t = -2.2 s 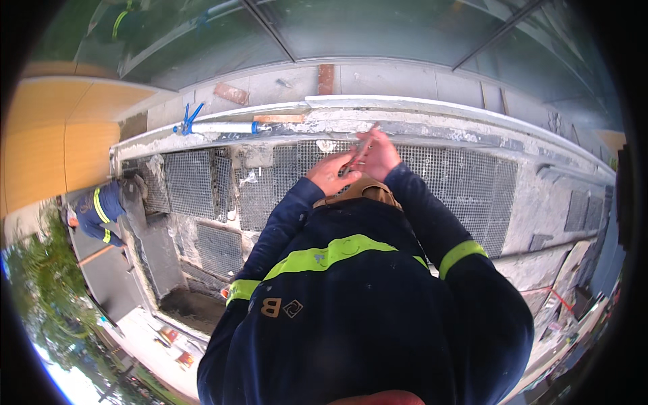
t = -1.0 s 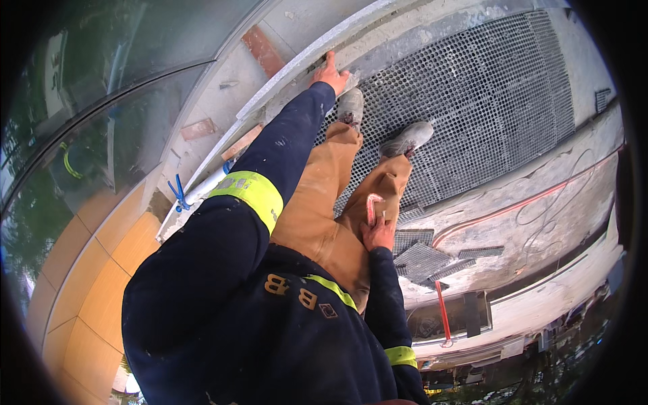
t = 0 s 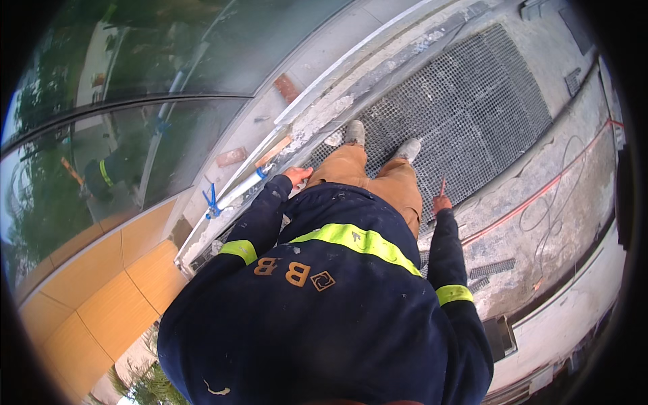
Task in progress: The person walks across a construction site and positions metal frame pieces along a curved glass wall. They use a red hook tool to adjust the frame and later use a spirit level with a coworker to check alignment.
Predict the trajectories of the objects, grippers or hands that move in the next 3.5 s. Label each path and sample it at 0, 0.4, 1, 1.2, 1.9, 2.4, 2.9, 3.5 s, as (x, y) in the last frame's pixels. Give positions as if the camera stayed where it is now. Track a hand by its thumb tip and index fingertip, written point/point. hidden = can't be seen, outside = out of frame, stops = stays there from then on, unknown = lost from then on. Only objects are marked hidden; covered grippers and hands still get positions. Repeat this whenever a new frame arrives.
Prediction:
red C-clamp: (442, 189) (452, 185) (384, 214) (380, 221) (365, 242) (359, 253) (386, 216) (364, 101)
left hand: (310, 168)/(309, 176) (290, 178)/(288, 173) (241, 159)/(244, 156) (249, 162)/(251, 154) (257, 186)/(258, 178) (253, 211)/(252, 207) (323, 210)/(326, 199) (347, 111)/(348, 101)
right hand: (432, 208)/(434, 201) (444, 194)/(444, 196) (377, 221)/(380, 222) (373, 229)/(377, 230) (355, 249)/(362, 248) (353, 259)/(356, 259) (370, 223)/(374, 219) (381, 180)/(389, 181)

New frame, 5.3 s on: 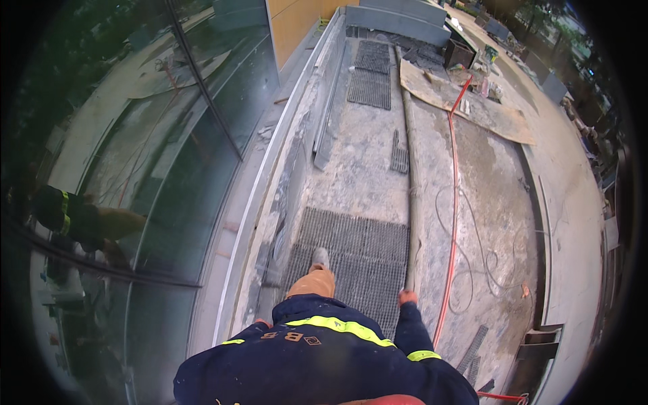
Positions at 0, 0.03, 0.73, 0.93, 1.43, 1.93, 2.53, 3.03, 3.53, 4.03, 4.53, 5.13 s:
long rectangular aluminium bar: hidden hidden (321, 58) (321, 58) (321, 58) (321, 58) (322, 55) (326, 61) (340, 58) (343, 97) (323, 167) (296, 210)
left hand: (274, 322)/(267, 322) (276, 313)/(269, 313) (311, 178)/(303, 187) (324, 195)/(316, 203) (315, 143)/(310, 148) (335, 81)/(330, 84) (324, 68)/(319, 67) (325, 68)/(320, 69) (342, 45)/(340, 44) (365, 67)/(360, 63) (399, 120)/(405, 125) (433, 162)/(436, 163)
right hand: (401, 294)/(402, 296) (398, 297)/(400, 300) (417, 241)/(419, 244) (425, 191)/(424, 193) (405, 115)/(405, 115) (409, 110)/(408, 111) (383, 71)/(383, 73) (383, 72)/(383, 75) (342, 42)/(338, 49) (342, 51)/(341, 60) (328, 77)/(330, 84) (303, 124)/(306, 132)

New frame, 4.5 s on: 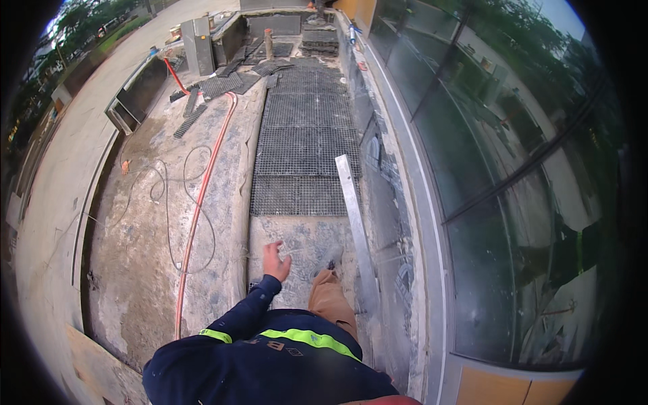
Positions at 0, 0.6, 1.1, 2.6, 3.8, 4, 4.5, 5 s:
long rectangular aluminium bar: (362, 253) (373, 188) (374, 152) (340, 75) (354, 78) (360, 83) (365, 82) (365, 85)
left hand: (288, 256)/(280, 242) (225, 247)/(220, 249) (236, 189)/(231, 191) (329, 31)/(328, 33) (358, 48)/(356, 50) stops
right hand: (404, 368)/(395, 363) (411, 258)/(402, 259) (405, 200)/(397, 204) (377, 94)/(372, 103) (371, 80)/(368, 88) (376, 82)/(375, 88) stops

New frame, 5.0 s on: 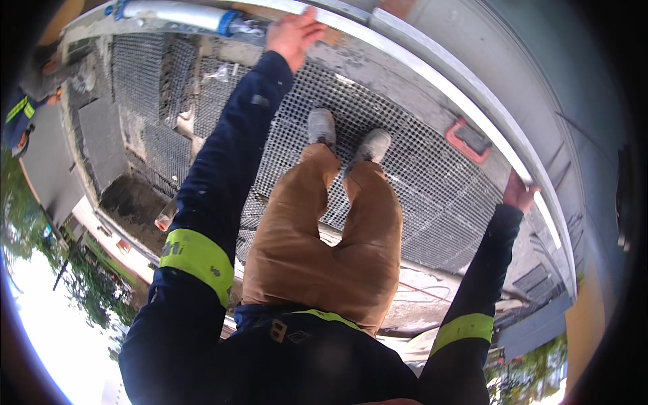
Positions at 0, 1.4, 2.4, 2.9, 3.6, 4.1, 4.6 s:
long rectangular aluminium bar: (446, 88) (411, 46) (411, 41) (421, 53) (418, 45) (433, 59) (463, 89)
left hand: (311, 13)/(315, 17) (320, 17)/outside (320, 17)/outside (316, 15)/outside stops
right hand: (541, 185)/(531, 169) (535, 176)/(532, 159) (531, 172)/(530, 156) (529, 168)/(526, 154) (529, 169)/(526, 152) (526, 167)/(525, 154) (523, 167)/(519, 155)

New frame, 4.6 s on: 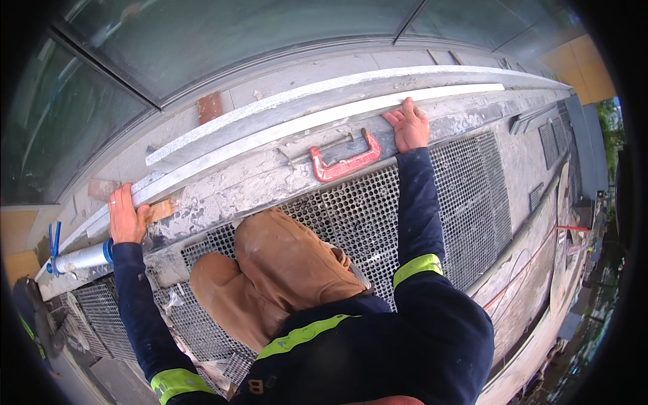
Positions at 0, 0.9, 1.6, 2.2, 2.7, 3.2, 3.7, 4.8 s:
long rectangular aluminium bar: (278, 132) (249, 144) (203, 153) (237, 143) (256, 153) (302, 178) (299, 208) (222, 286)
left hand: (142, 206)/(128, 183) (148, 202)/(132, 185) (150, 202)/(131, 183) (148, 199)/(128, 184) (163, 207)/(152, 197) (235, 245)/(230, 242) (227, 244)/(224, 243) unknown
right hand: (411, 101)/(401, 102) (403, 117)/(396, 110) (409, 96)/(404, 84) (416, 91)/(406, 90) (452, 108)/(439, 104) (468, 167)/(459, 169) (419, 211)/(422, 206) (450, 233)/(435, 237)

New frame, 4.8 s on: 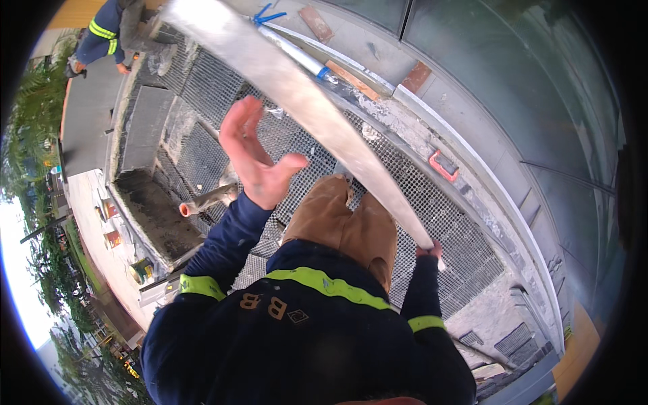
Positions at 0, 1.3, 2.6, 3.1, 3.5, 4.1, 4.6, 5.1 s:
long rectangular aluminium bar: (342, 142) (151, 364) (248, 390) (279, 358) (291, 358) (294, 366) outside outside
left hand: (304, 156)/(260, 104) (143, 376)/(144, 369) (241, 388)/(247, 392) (274, 354)/(279, 363) (293, 357)/(290, 362) (297, 364)/(292, 370) outside outside
right hand: (436, 239)/(429, 234) (353, 159)/(358, 162) (240, 170)/(244, 166) (216, 227)/(218, 224) (248, 286)/(248, 283) (251, 222)/(256, 218) (262, 200)/(265, 197) (279, 208)/(283, 201)

